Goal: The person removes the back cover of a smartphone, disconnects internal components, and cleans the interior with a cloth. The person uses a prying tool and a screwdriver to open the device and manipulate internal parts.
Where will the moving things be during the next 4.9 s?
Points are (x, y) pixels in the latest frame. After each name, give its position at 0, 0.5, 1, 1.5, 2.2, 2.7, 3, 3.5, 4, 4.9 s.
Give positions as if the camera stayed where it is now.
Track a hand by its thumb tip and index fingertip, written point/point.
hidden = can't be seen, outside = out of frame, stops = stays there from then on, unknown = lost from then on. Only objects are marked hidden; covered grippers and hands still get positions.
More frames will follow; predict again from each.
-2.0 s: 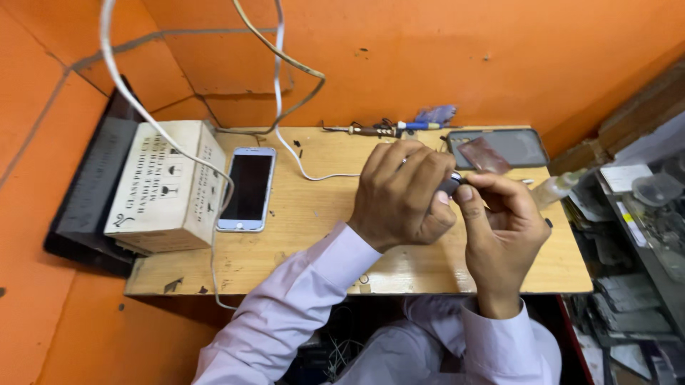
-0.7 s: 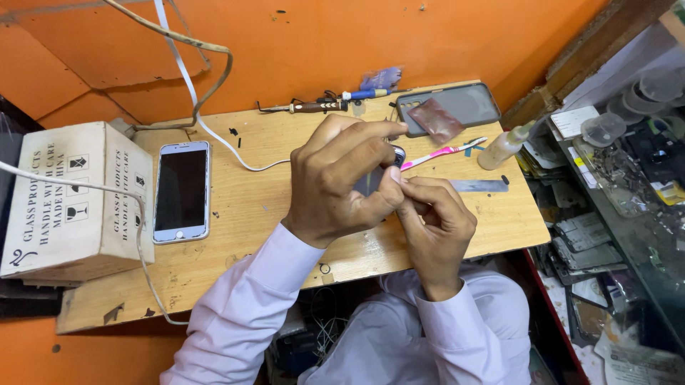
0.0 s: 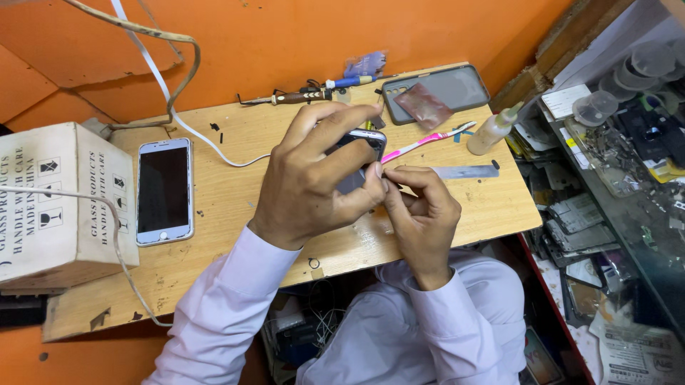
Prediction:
lavender smartphone body: (358, 158) (357, 169) (355, 176) (356, 181) (355, 185) (356, 185) (355, 185) (353, 184) (347, 154) (396, 189)
lavender phone back cover: (351, 180) (348, 192) (350, 205) (354, 212) (355, 215) (354, 221) (352, 221) (349, 219) (335, 176) (387, 175)
small dark prying blade: hidden hidden (370, 197) (370, 195) (370, 196) (371, 201) (370, 201) (368, 202) (389, 187) hidden
left hand: (373, 169)/(366, 154) (370, 190)/(358, 174) (365, 210)/(351, 184) (363, 220)/(353, 194) (372, 232)/(352, 201) (368, 233)/(344, 209) (366, 236)/(341, 214) (370, 228)/(337, 217) (349, 174)/(337, 150) (376, 230)/(383, 152)
right hand: (385, 185)/(392, 172) (384, 192)/(391, 180) (379, 196)/(381, 187) (381, 199)/(384, 190) (382, 201)/(383, 193) (383, 206)/(381, 199) (381, 207)/(381, 200) (378, 208)/(382, 201) (392, 194)/(392, 173) (403, 189)/(395, 139)

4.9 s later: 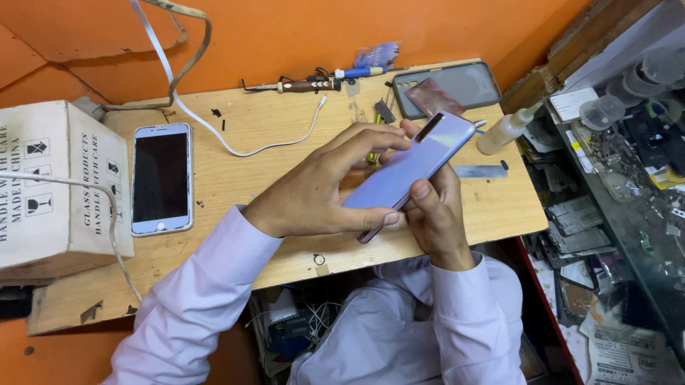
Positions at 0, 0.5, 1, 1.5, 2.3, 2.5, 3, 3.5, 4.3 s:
lavender smartphone body: (415, 184) (396, 194) (389, 205) (383, 211) (390, 202) (397, 195) (421, 181) (462, 172) (410, 218)
lavender phone back cover: (407, 169) (383, 186) (373, 184) (360, 206) (357, 223) (377, 171) (330, 166) (277, 173) hidden
left hand: (395, 225)/(405, 145) (378, 222)/(412, 119) (392, 214)/(398, 119) (378, 174)/(397, 125) (402, 152)/(412, 111) (397, 141)/(419, 104) (347, 104)/(374, 75) (320, 139)/(328, 127) (355, 148)/(348, 125)
right hand: (424, 184)/(411, 132) (393, 206)/(387, 151) (394, 221)/(375, 158) (377, 225)/(374, 168) (378, 215)/(382, 153) (396, 204)/(390, 154) (449, 175)/(397, 145) (479, 157)/(446, 135) (388, 231)/(377, 175)

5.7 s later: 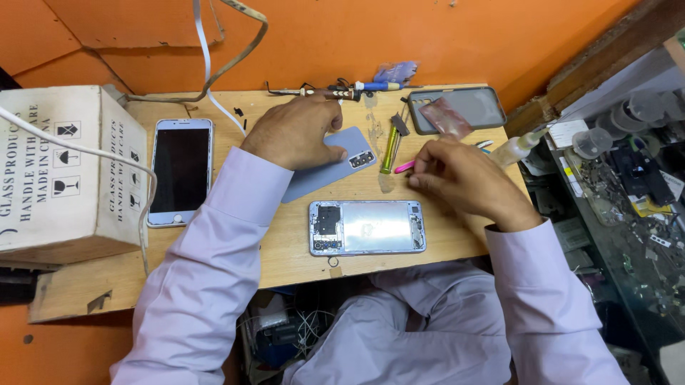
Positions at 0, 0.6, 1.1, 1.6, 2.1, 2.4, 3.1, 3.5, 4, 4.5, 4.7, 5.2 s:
lavender smartphone body: (367, 228) (367, 228) (367, 228) (367, 228) (367, 228) (367, 228) (367, 228) (367, 228) (349, 214) (371, 207) (378, 213) (360, 155)
yellow-green screwdriver: (391, 148) (391, 148) (391, 148) (391, 148) (384, 134) (414, 107) (437, 206) (479, 169) (414, 147) (427, 153) (427, 161) (449, 157)
small dark flat strip: (399, 124) hidden hidden (366, 97) (357, 110) stops
left hand: (341, 158)/(330, 129) (340, 168)/(328, 131) (327, 152)/(320, 127) (329, 151)/(328, 128) (339, 149)/(326, 124) (345, 145)/(336, 122) (356, 161)/(362, 144) (366, 158)/(362, 147) (330, 245)/(351, 189) (363, 245)/(358, 187) (369, 250)/(355, 197) (338, 156)/(354, 176)
right hand: (414, 175)/(426, 167) (388, 120)/(400, 112) (387, 107)/(395, 98) (373, 95)/(375, 81) (385, 124)/(401, 122) (418, 103)/(420, 109) (427, 215)/(430, 186) (485, 169)/(479, 138) (413, 171)/(409, 156) (415, 158)/(417, 150) (420, 169)/(419, 161) (427, 177)/(426, 168)

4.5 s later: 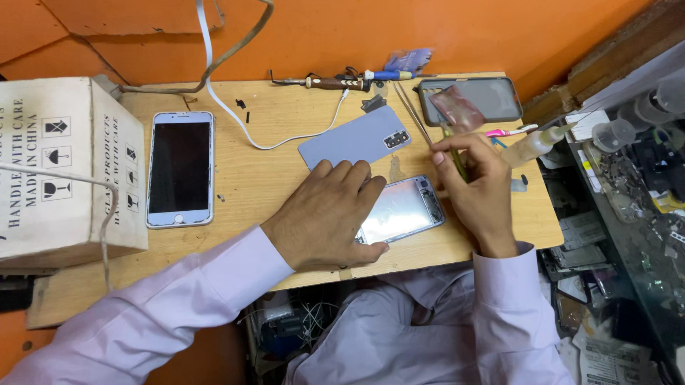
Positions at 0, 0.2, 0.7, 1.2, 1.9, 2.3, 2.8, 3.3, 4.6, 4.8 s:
lavender smartphone body: (390, 213) (396, 218) (382, 159) (395, 204) (396, 207) (393, 210) (395, 205) (408, 203) (405, 217) (404, 217)
yellow-green screwdriver: (455, 156) (453, 165) (472, 159) (479, 135) (469, 134) (439, 139) (405, 141) (397, 158) (398, 165) (397, 159)
left hand: (377, 249)/(372, 187) (383, 254)/(368, 197) (355, 158)/(368, 175) (370, 232)/(368, 191) (391, 236)/(390, 173) (338, 253)/(345, 185) (349, 243)/(351, 178) (361, 226)/(362, 175) (349, 243)/(358, 194) (350, 242)/(357, 193)
right hand: (432, 157)/(434, 148) (438, 168)/(436, 159) (445, 176)/(444, 167) (445, 155)/(454, 150) (477, 135)/(477, 96) (423, 150)/(411, 145) (388, 170)/(436, 108) (382, 176)/(409, 129) (387, 174)/(396, 143) (391, 173)/(400, 142)

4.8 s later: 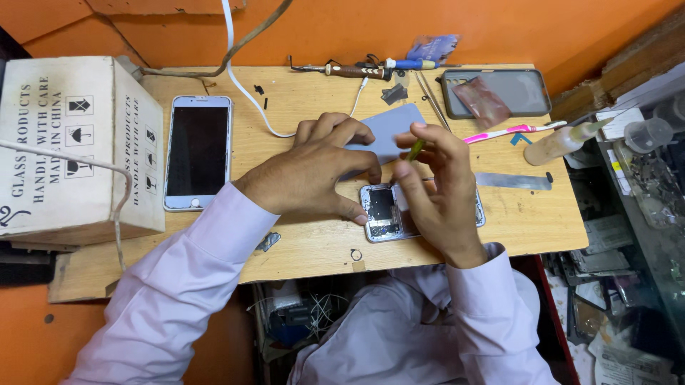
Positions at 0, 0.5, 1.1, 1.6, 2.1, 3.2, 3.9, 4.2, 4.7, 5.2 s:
lavender smartphone body: (417, 212) (420, 208) (423, 208) (423, 208) (420, 208) (416, 196) stops
yellow-green screwdriver: (415, 150) (444, 151) (469, 149) (439, 186) (436, 183) (404, 170) (407, 175) (425, 165) (428, 161) (453, 172)
left hand: (360, 234)/(371, 185) (362, 228)/(370, 182) (388, 181)/(380, 171) (373, 179)/(377, 173) (376, 246)/(394, 195) (376, 235)/(384, 168) (370, 241)/(385, 163) (365, 234)/(379, 157) (380, 216)/(379, 171) (373, 176)/(362, 168)
right hand: (407, 165)/(418, 134) (437, 154)/(473, 120) (450, 158)/(499, 127) (430, 192)/(469, 161) (424, 192)/(461, 159) (407, 168)/(417, 140) (411, 172)/(416, 147) (414, 171)/(423, 142) (416, 171)/(447, 135) (437, 173)/(478, 140)

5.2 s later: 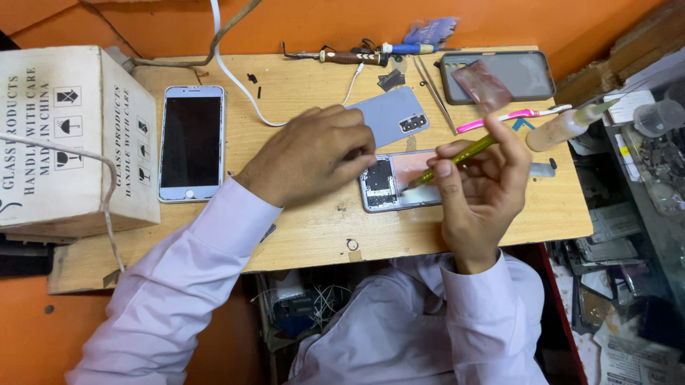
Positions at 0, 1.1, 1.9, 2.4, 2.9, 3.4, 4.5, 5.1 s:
yellow-green screwdriver: (455, 159) (418, 181) (426, 177) (424, 182) (451, 162) (435, 174) (414, 189) (461, 171)
left hand: (372, 164)/(361, 156) (367, 224)/(382, 152) (362, 222)/(376, 157) (361, 224)/(376, 158) (379, 207)/(387, 186) (365, 186)/(382, 184) (362, 187)/(385, 184) (372, 192)/(384, 183)
right hand: (438, 160)/(481, 126) (412, 187)/(430, 153) (410, 189)/(426, 154) (412, 191)/(437, 149) (432, 172)/(479, 135) (423, 180)/(459, 141) (423, 184)/(421, 160) (438, 177)/(485, 138)

